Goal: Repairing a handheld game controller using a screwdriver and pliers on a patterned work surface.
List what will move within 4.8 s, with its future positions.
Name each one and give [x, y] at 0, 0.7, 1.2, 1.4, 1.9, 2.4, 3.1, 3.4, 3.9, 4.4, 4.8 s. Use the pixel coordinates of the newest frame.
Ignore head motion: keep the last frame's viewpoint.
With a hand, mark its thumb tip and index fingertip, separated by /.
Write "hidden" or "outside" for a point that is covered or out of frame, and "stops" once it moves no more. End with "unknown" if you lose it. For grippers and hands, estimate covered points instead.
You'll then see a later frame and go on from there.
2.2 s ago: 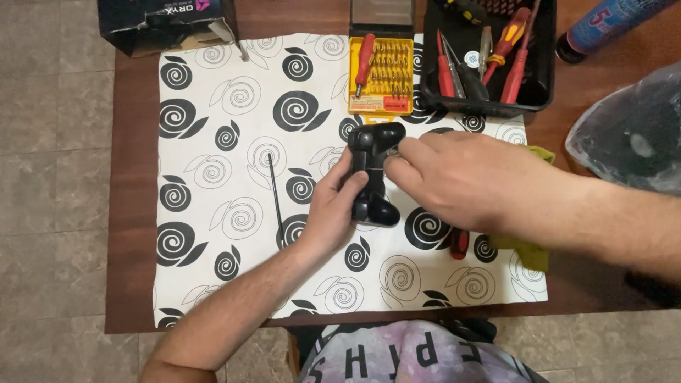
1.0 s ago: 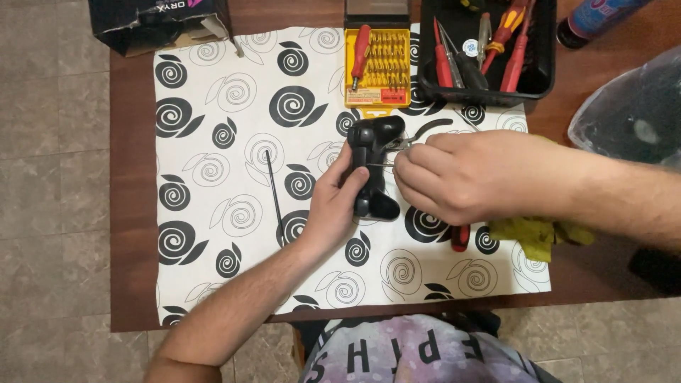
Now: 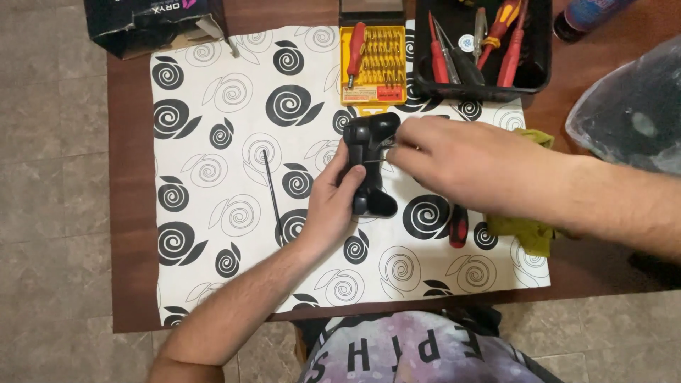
black game controller: [367, 164] [367, 163] [369, 164] [368, 164] [366, 165] [367, 164] [367, 163] [369, 163] [367, 151] [365, 140] [364, 140]
thin screwdriver with red and black handle: [398, 157] [404, 157] [414, 154] [415, 142] [410, 150] [411, 154] [413, 168] [423, 161] [467, 171] [435, 180] [410, 178]
left hand: [359, 168]/[352, 133] [359, 167]/[349, 135] [362, 167]/[350, 132] [359, 168]/[349, 133] [357, 167]/[351, 134] [357, 168]/[350, 134] [358, 169]/[348, 136] [362, 166]/[349, 133] [382, 201]/[346, 118] [360, 184]/[362, 137] [355, 181]/[358, 132]
right hand: [432, 171]/[397, 151] [447, 165]/[426, 158] [411, 146]/[417, 153] [415, 153]/[416, 137] [446, 154]/[406, 144] [448, 158]/[408, 151] [406, 164]/[398, 161] [418, 144]/[416, 154] [470, 189]/[464, 166] [437, 193]/[437, 174] [411, 189]/[402, 171]

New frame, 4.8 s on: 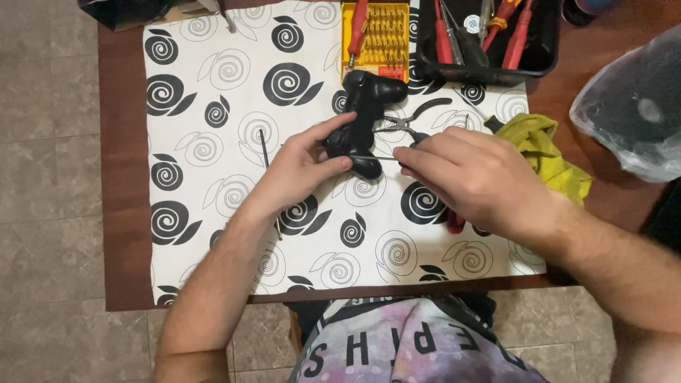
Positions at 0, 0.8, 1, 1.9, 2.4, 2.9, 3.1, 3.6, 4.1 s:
thin screwdriver with red and black handle: [408, 160] [397, 155] [398, 154] [391, 158] [410, 160] [413, 170] [410, 172] [418, 183] [416, 171]
left hand: [351, 164]/[355, 113] [352, 164]/[356, 114] [352, 164]/[358, 114] [357, 164]/[358, 117] [366, 170]/[364, 123] [368, 172]/[361, 122] [367, 169]/[367, 127] [370, 167]/[374, 137] [370, 166]/[372, 133]
right hand: [408, 172]/[399, 153] [410, 161]/[389, 149] [412, 161]/[389, 147] [414, 169]/[398, 165] [404, 166]/[413, 144] [412, 170]/[416, 164] [420, 184]/[409, 169] [412, 183]/[418, 188] [414, 177]/[409, 167]

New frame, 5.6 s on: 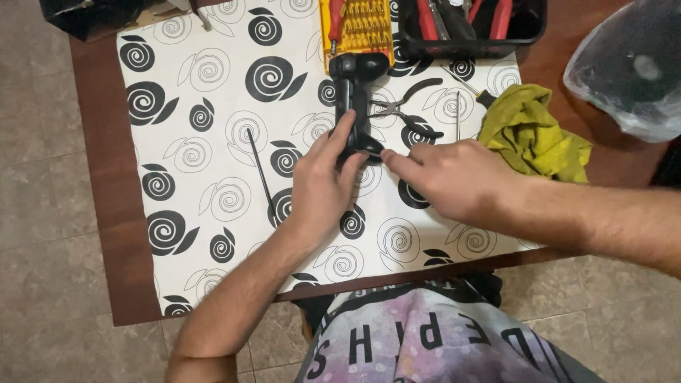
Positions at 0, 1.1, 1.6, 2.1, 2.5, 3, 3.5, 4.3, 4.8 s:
black game controller: [352, 105] [364, 109] [363, 110] [361, 109] [357, 107] [361, 106] [348, 86] [363, 89] [363, 81]
thin screwdriver with red and black handle: [396, 160] [413, 142] [404, 138] [401, 141] [395, 151] [407, 152] [407, 149] [444, 140] [491, 83]
left hand: [360, 156]/[351, 113] [358, 153]/[348, 112] [358, 153]/[349, 114] [359, 155]/[351, 118] [357, 154]/[347, 117] [361, 155]/[356, 122] [347, 142]/[349, 107] [334, 128]/[352, 124] [328, 133]/[326, 101]
right hand: [416, 169]/[392, 160] [454, 162]/[411, 136] [442, 154]/[400, 132] [435, 147]/[416, 141] [404, 161]/[393, 149] [397, 145]/[404, 170] [400, 137]/[401, 153] [445, 130]/[438, 144] [461, 97]/[473, 101]

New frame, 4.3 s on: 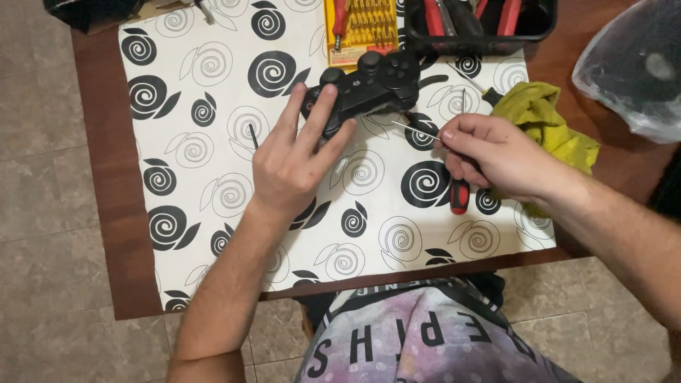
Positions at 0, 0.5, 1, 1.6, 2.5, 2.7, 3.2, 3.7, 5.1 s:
black game controller: [364, 88] [364, 80] [383, 95] [383, 97] [393, 115] [386, 124] [384, 143] [385, 159] [402, 127]
thin screwdriver with red and black handle: [446, 140] [495, 83] [490, 70] [494, 75] [511, 82] [502, 89] [461, 123] [445, 139] [447, 133]
left hand: [334, 127]/[352, 123] [328, 132]/[326, 100] [343, 148]/[334, 97] [330, 133]/[314, 94] [333, 143]/[336, 106] [359, 153]/[338, 97] [352, 149]/[338, 95] [366, 172]/[362, 150] [344, 131]/[379, 144]
right hand: [447, 130]/[440, 144] [464, 97]/[476, 101] [443, 83]/[479, 80] [452, 97]/[485, 83] [466, 117]/[501, 98] [450, 124]/[490, 108] [444, 150]/[464, 134] [421, 182]/[445, 150] [404, 172]/[442, 143]

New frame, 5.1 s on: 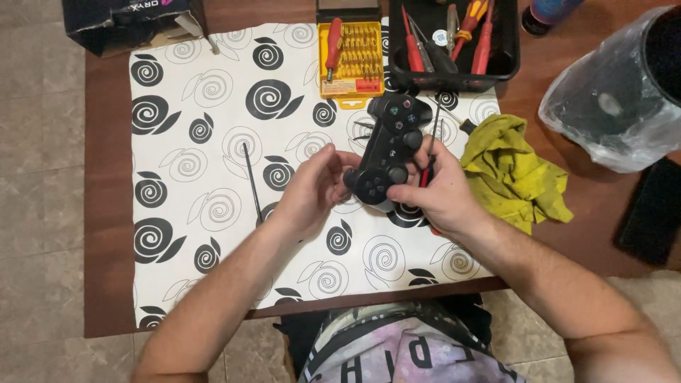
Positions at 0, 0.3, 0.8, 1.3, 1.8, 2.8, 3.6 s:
black game controller: [388, 150] [390, 149] [369, 165] [372, 162] [372, 163] [369, 170] [370, 174]
thin screwdriver with red and black handle: [430, 157] [435, 160] [460, 138] [451, 142] [449, 141] [433, 147] [438, 147]
left hand: [334, 150]/[367, 165] [372, 181]/[372, 165] [339, 164]/[343, 171] [345, 174]/[346, 159] [345, 177]/[347, 150] [361, 197]/[341, 133] [342, 176]/[351, 140]
right hand: [390, 192]/[425, 167] [391, 189]/[427, 166] [427, 149]/[453, 152] [411, 166]/[443, 154] [410, 167]/[443, 156] [397, 181]/[420, 157] [405, 168]/[427, 155]

